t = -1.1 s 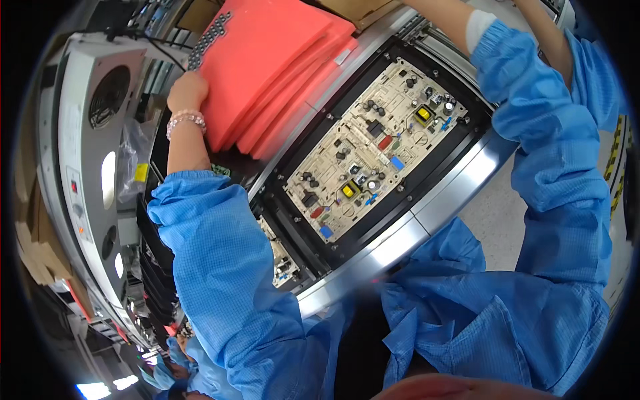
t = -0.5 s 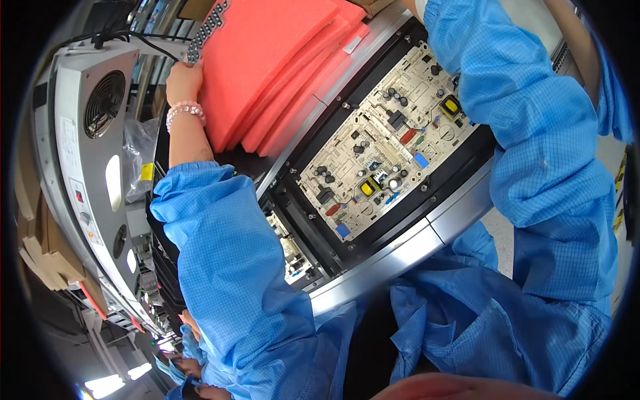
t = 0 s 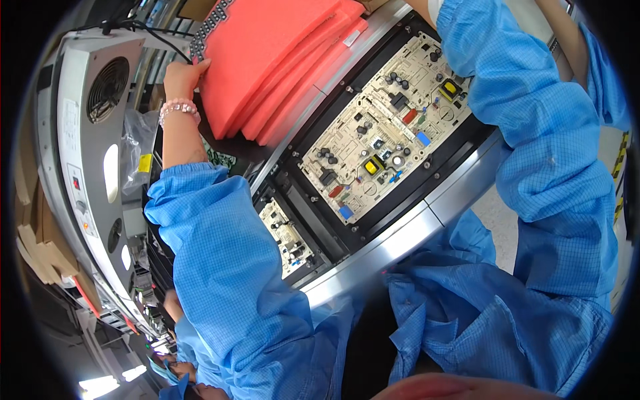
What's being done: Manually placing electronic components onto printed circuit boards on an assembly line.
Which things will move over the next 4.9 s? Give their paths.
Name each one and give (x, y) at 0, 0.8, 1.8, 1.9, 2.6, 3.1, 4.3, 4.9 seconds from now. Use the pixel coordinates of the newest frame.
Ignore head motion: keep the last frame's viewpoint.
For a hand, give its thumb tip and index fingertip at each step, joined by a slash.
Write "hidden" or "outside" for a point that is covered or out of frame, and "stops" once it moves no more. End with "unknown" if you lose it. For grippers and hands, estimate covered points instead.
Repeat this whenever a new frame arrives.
yellow and black transformer: hidden (274, 41) (276, 217) (276, 214) (282, 197) (289, 192) (271, 282) (290, 277)
small black and silver component: hidden (222, 67) (281, 234) (280, 233) (286, 228) hidden hidden hidden
left hand: (214, 58)/(201, 71) (222, 93)/(213, 77) (274, 238)/(273, 228) (275, 238)/(274, 228) (279, 233)/(279, 224) (283, 229)/(288, 220) (215, 197)/(212, 188) (221, 194)/(218, 189)
right hand: outside (287, 24)/(279, 22) (301, 197)/(285, 189) (300, 197)/(285, 189) (304, 190)/(300, 187) (312, 186)/(303, 182) (300, 237)/(289, 229) (327, 232)/(313, 224)

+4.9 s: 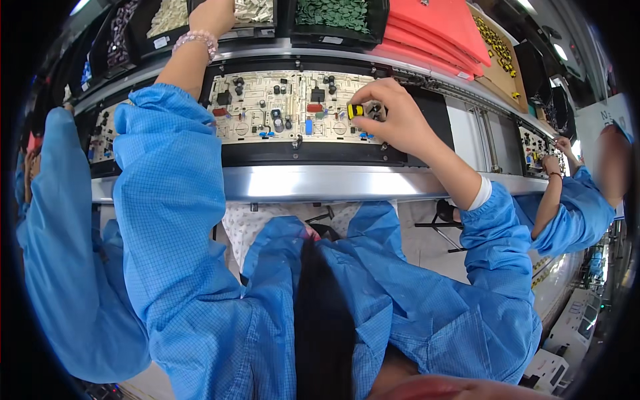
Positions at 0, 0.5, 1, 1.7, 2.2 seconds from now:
yellow and black transformer: (356, 111) (356, 114) (361, 104) (379, 101) (379, 101)
white plastic connector: hidden hidden (229, 21) (236, 35) (209, 85)
left hand: (226, 15)/(227, 10) (239, 1)/outside (222, 12)/(231, 13) (233, 38)/(237, 36) (205, 82)/(202, 90)
right hand: (359, 122)/(356, 103) (367, 123)/(361, 108) (381, 143)/(358, 107) (387, 55)/(380, 45) outside

